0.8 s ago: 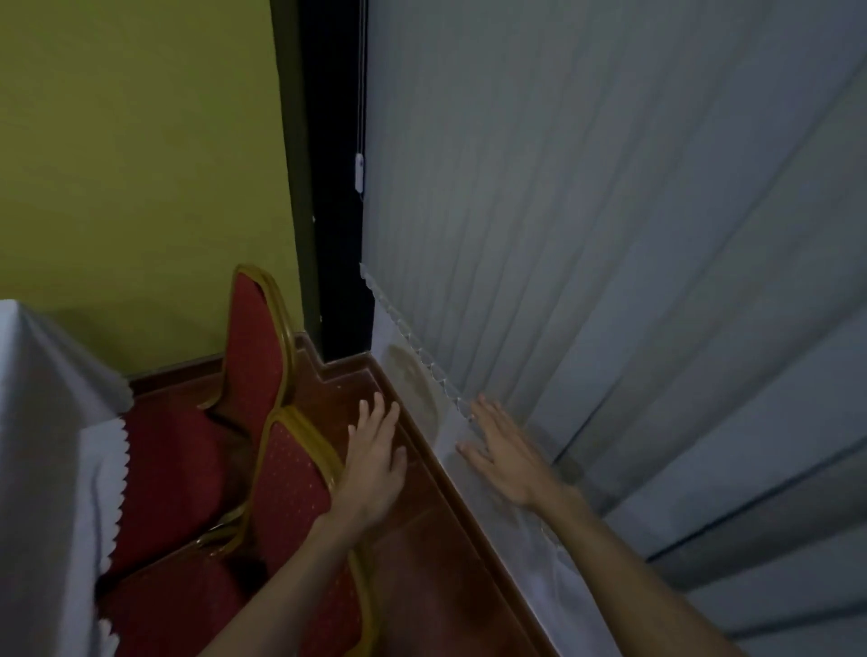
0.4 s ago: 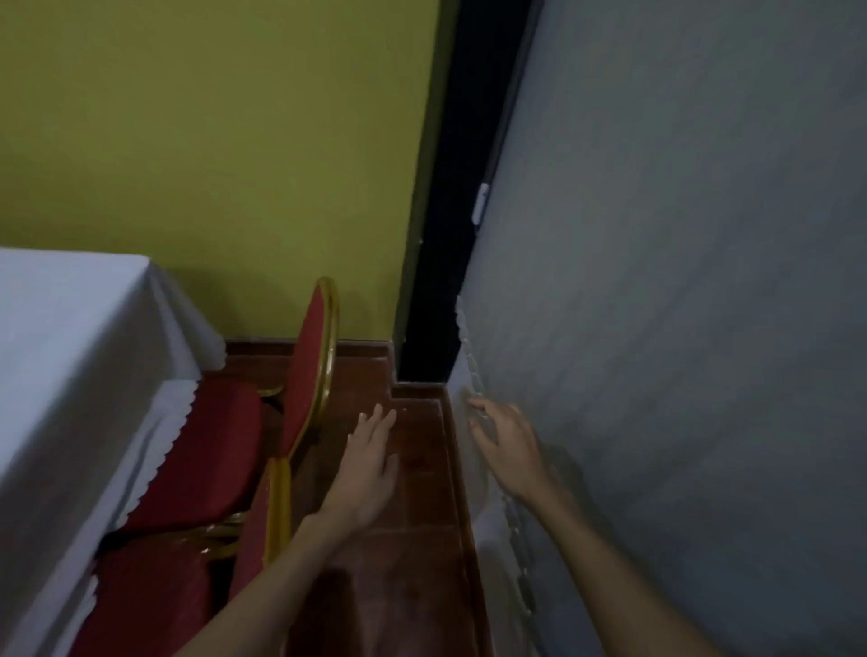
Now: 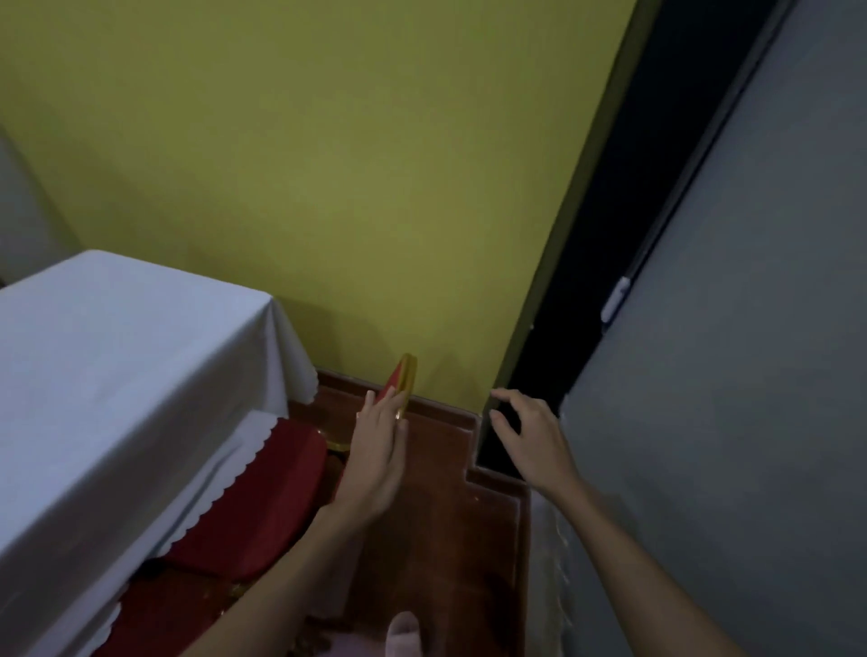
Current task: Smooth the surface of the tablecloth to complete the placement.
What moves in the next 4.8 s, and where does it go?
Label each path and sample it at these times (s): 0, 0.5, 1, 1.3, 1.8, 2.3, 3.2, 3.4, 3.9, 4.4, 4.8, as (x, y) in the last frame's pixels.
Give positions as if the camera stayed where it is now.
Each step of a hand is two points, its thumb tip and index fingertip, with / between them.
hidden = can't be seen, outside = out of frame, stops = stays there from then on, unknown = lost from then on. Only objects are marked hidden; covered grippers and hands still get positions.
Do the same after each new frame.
white tablecloth: (115, 393) (115, 393) (115, 393) (115, 393) (91, 357) (95, 356) (104, 350) (100, 354) (102, 352) (91, 362) (85, 372)
left hand: (404, 422)/(407, 392) (371, 293)/(364, 286) (320, 286)/(306, 284) (282, 293)/(266, 288) (263, 302)/(243, 298) (249, 301)/(224, 301) (245, 290)/(217, 297) (252, 291)/(215, 299) (263, 301)/(226, 288) (269, 292)/(230, 298) (258, 292)/(229, 296)
right hand: (493, 414)/(492, 393) (427, 284)/(419, 274) (350, 268)/(334, 250) (303, 283)/(288, 274) (278, 312)/(287, 307) (249, 281)/(236, 280) (281, 292)/(277, 296) (282, 300)/(278, 297) (282, 297)/(276, 300) (255, 296)/(252, 299) (244, 302)/(244, 302)

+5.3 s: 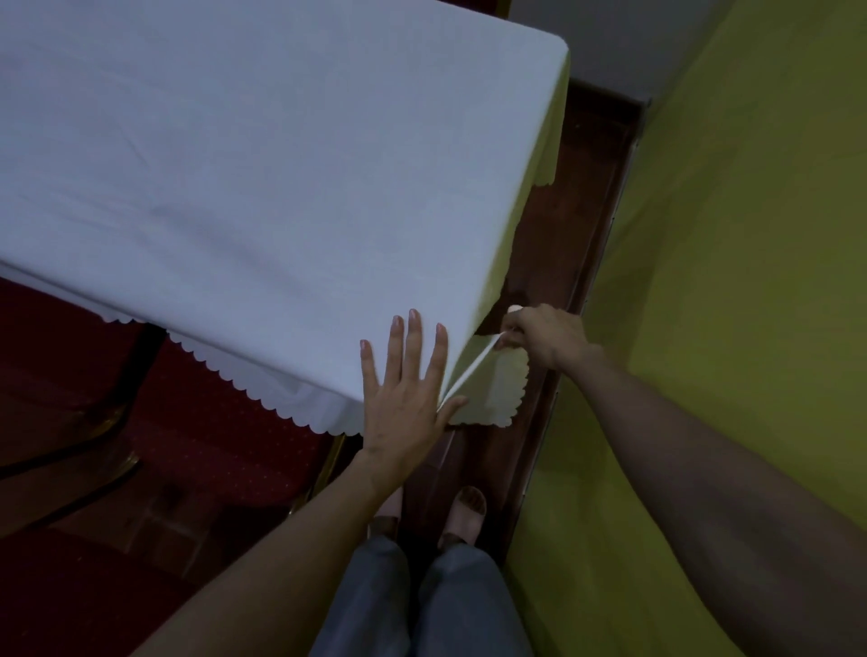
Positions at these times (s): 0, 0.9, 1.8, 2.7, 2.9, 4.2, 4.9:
white tablecloth: (271, 176) (253, 155) (258, 151) (221, 147) (207, 154) (131, 106) (114, 134)
left hand: (465, 391)/(435, 328) (431, 308)/(406, 280) (411, 136)/(376, 111) (402, 136)/(359, 120) (330, 126)/(292, 149) (140, 276)/(100, 305) (4, 179)/outside
right hand: (494, 337)/(502, 341) (469, 247)/(472, 196) (487, 81)/(474, 47) (364, 60)/(339, 22) outside (158, 117)/(102, 107) (21, 52)/outside

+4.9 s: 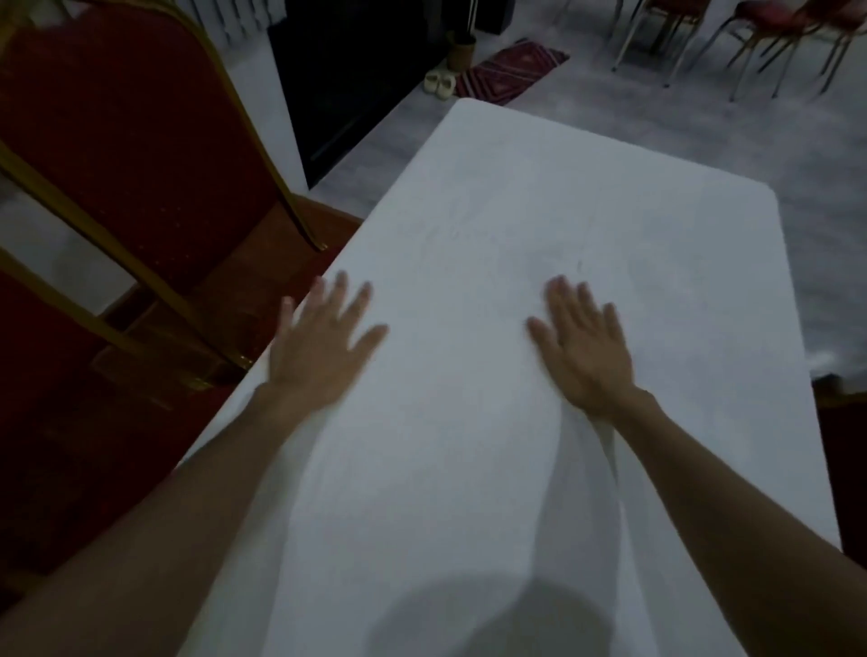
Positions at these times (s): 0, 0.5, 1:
white tablecloth: (522, 359) (536, 329) (520, 335)
left hand: (373, 324)/(361, 284) (369, 297)/(339, 257) (372, 303)/(341, 267)
right hand: (539, 320)/(557, 281) (438, 241)/(449, 207) (580, 319)/(607, 287)

